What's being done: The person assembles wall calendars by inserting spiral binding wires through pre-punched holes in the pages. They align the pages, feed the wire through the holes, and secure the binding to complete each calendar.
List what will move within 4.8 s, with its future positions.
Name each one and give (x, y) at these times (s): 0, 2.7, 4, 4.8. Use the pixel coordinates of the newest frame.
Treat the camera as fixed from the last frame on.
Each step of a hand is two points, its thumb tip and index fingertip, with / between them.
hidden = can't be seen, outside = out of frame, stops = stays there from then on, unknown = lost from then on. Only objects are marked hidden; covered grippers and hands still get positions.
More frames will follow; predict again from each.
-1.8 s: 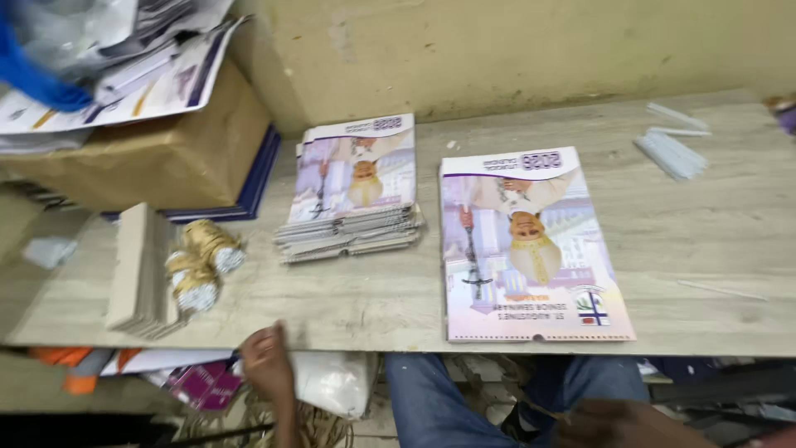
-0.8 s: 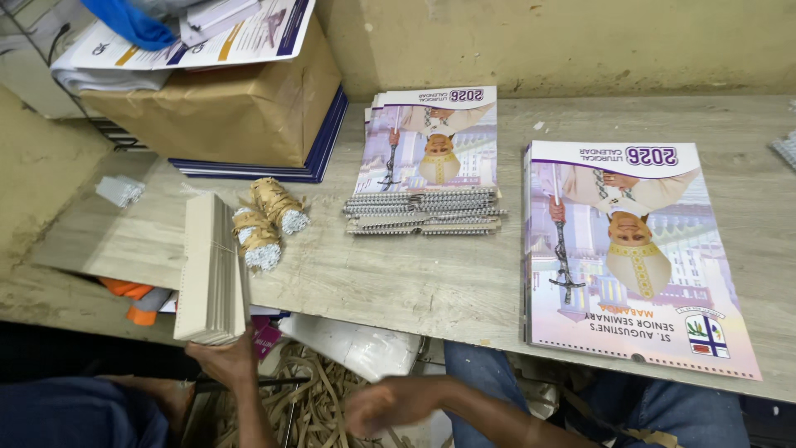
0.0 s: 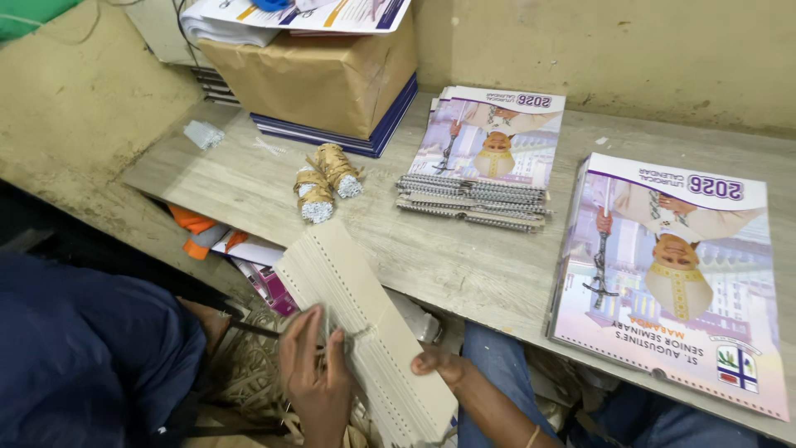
stack of punched cardboard strips: (363, 336) outside outside outside
left hand: (338, 341)/(321, 316) (548, 352)/(554, 353) outside outside
right hand: (413, 376)/(388, 376) outside outside outside

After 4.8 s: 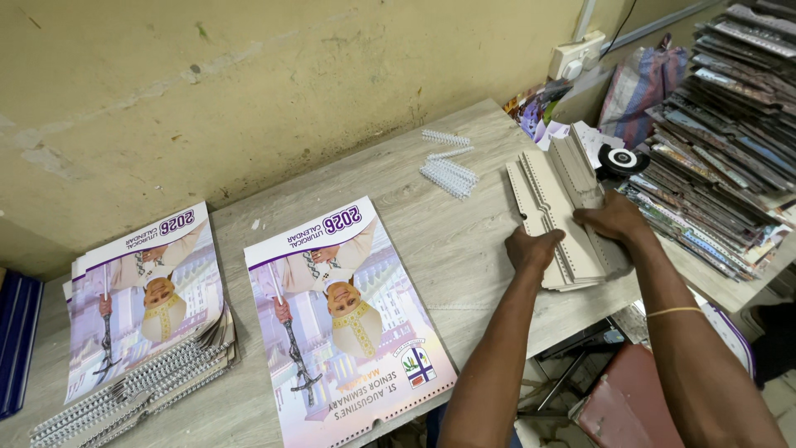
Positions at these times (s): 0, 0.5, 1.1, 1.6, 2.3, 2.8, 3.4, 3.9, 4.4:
stack of punched cardboard strips: (566, 214) (562, 213) (576, 220) (577, 221) (589, 223) (560, 219) (562, 218) (559, 219) (548, 223)
left hand: (564, 240)/(538, 238) (555, 234)/(532, 220) (567, 233)/(536, 225) (588, 227)/(540, 224) (603, 223)/(540, 224) (557, 229)/(515, 226) (556, 238)/(528, 223) (523, 238)/(522, 228) (589, 215)/(513, 223)
right hand: (563, 222)/(593, 203) (550, 224)/(585, 188) (570, 237)/(599, 210) (584, 232)/(604, 215) (601, 226)/(610, 215) (561, 220)/(574, 214) (562, 215)/(614, 203) (524, 236)/(572, 204) (583, 219)/(590, 210)

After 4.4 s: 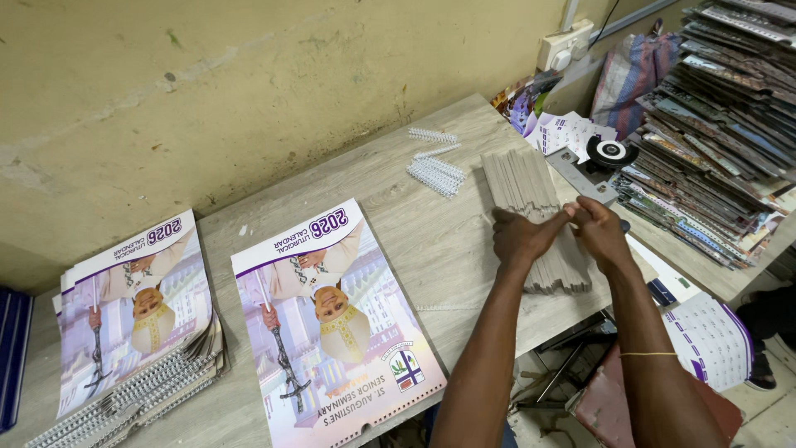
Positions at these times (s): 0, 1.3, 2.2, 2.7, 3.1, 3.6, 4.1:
stack of punched cardboard strips: (535, 218) (497, 206) (574, 191) (568, 206) (575, 197) (574, 199) (558, 200)
left hand: (574, 210)/(500, 219) (491, 226)/(487, 215) (579, 222)/(527, 200) (592, 215)/(538, 231) (556, 194)/(522, 222) (585, 181)/(543, 176) (579, 276)/(567, 257)
right hand: (570, 213)/(578, 204) (549, 258)/(565, 243) (607, 196)/(591, 198) (579, 189)/(568, 195) (582, 188)/(573, 196) (564, 166)/(558, 178) (595, 182)/(624, 153)

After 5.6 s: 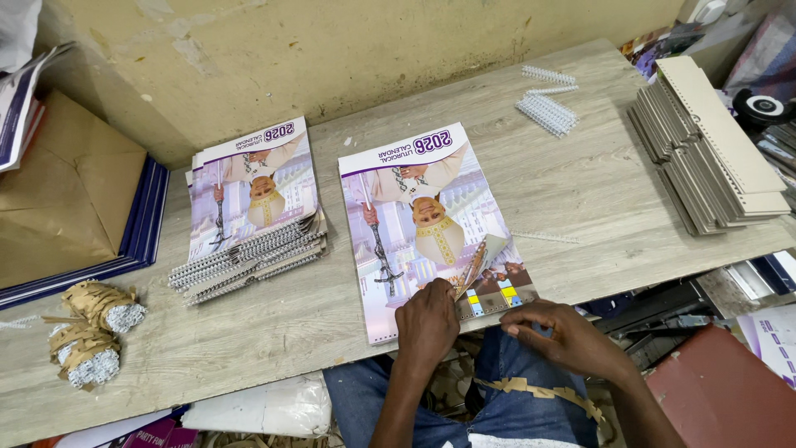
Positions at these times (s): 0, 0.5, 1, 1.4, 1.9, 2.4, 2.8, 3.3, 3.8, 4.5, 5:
2026 wall calendar: (429, 230) (427, 229) (427, 226) (431, 216) (432, 265) (436, 266) (431, 256) (431, 254) (435, 246) (436, 240) (434, 239)
punched cardboard strip: (714, 131) (714, 131) (714, 131) (714, 131) (696, 104) (721, 104) (447, 334) (423, 343) (439, 341) (424, 336) (423, 336)
white binding wire: (545, 238) (545, 238) (545, 238) (545, 238) (545, 238) (545, 238) (545, 238) (545, 238) (504, 286) (441, 360) (428, 362)
left hand: (449, 301)/(449, 304) (466, 320)/(459, 308) (445, 297)/(430, 281) (399, 359)/(445, 380) (400, 359)/(408, 356) (400, 358)/(404, 354) (379, 360)/(403, 356) (387, 373)/(402, 375) (393, 367)/(404, 364) (398, 358)/(411, 351) (399, 359)/(411, 356)
right hand: (508, 337)/(501, 337) (496, 319)/(493, 309) (519, 240)/(509, 240) (511, 255)/(497, 226) (690, 148)/(730, 139) (727, 132)/(759, 133) (534, 339)/(507, 299) (525, 348)/(497, 306) (544, 219)/(556, 240) (428, 376)/(432, 394) (420, 368)/(429, 368)

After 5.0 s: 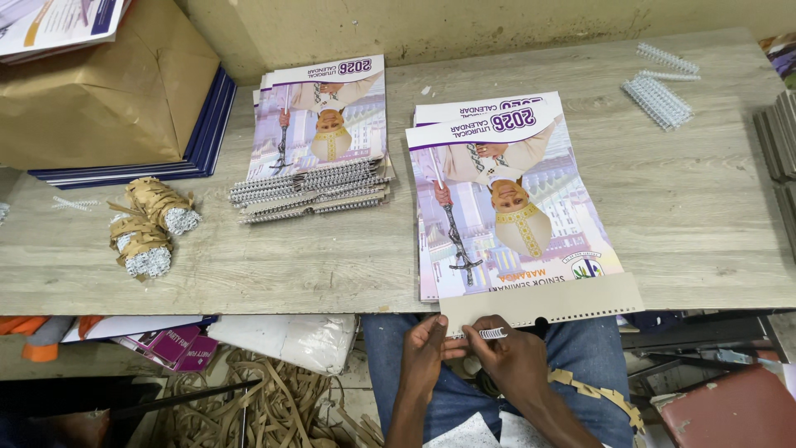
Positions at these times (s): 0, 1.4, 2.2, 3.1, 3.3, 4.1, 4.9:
bunch of white binding wires: (657, 101) (657, 101) (587, 127) (598, 136) stops
white binding wire: hidden hidden hidden (722, 23) (706, 85) (671, 222) (612, 281)
white binding wire: (669, 76) (669, 76) (597, 97) (721, 25) (721, 64) (722, 154) (722, 154)
left hand: (446, 324)/(455, 324) (477, 330)/(465, 331) (482, 330)/(488, 352) unknown
right hand: (469, 338)/(477, 340) (527, 312)/(516, 357) (588, 153)/(605, 131) (711, 45)/(717, 39) (735, 128)/(727, 140) (679, 214)/(678, 241) (554, 335)/(546, 333)

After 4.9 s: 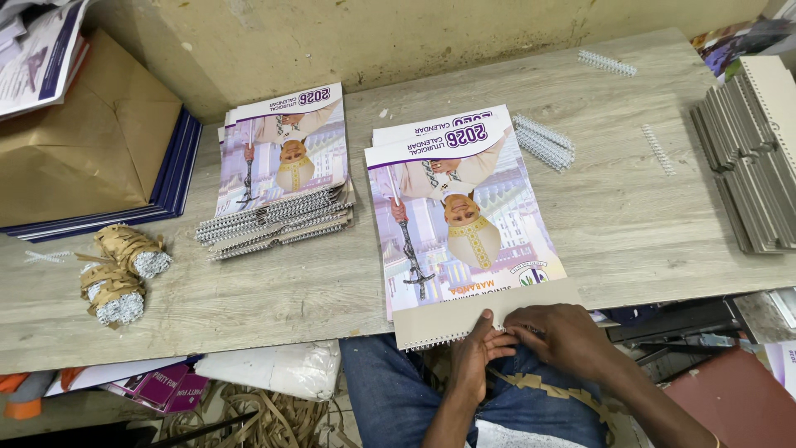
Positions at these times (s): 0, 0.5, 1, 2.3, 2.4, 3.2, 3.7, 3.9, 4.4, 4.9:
2026 wall calendar: (463, 227) (466, 228) (463, 229) (307, 173) (268, 163) (281, 156) stops
2026 wall calendar: (432, 127) (432, 127) (432, 127) (432, 127) (432, 127) (432, 127) (465, 210) stops
punched cardboard strip: (489, 314) (488, 313) (483, 313) (308, 262) (260, 219) (270, 207) stops
white binding wire: (443, 340) (442, 342) (439, 340) (241, 296) (196, 250) hidden hidden hidden hidden hidden
white binding wire: (565, 280) (531, 322) (537, 320) (356, 278) (300, 230) hidden hidden hidden hidden hidden
left hand: (492, 319)/(505, 330) (507, 331)/(511, 340) (505, 331)/(507, 346) (248, 290)/(243, 296) (209, 247)/(206, 254) (462, 297)/(452, 270) (502, 309)/(488, 302) (497, 302)/(487, 309) (475, 287)/(479, 288) (474, 284)/(475, 289)
right hand: (514, 339)/(507, 337) (513, 339)/(556, 354) (531, 324)/(536, 337) (379, 270)/(366, 318) (319, 223)/(319, 249) (399, 351)/(406, 369) (516, 354)/(502, 350) (514, 341)/(501, 337) (517, 307)/(514, 305) (520, 312)/(526, 299)

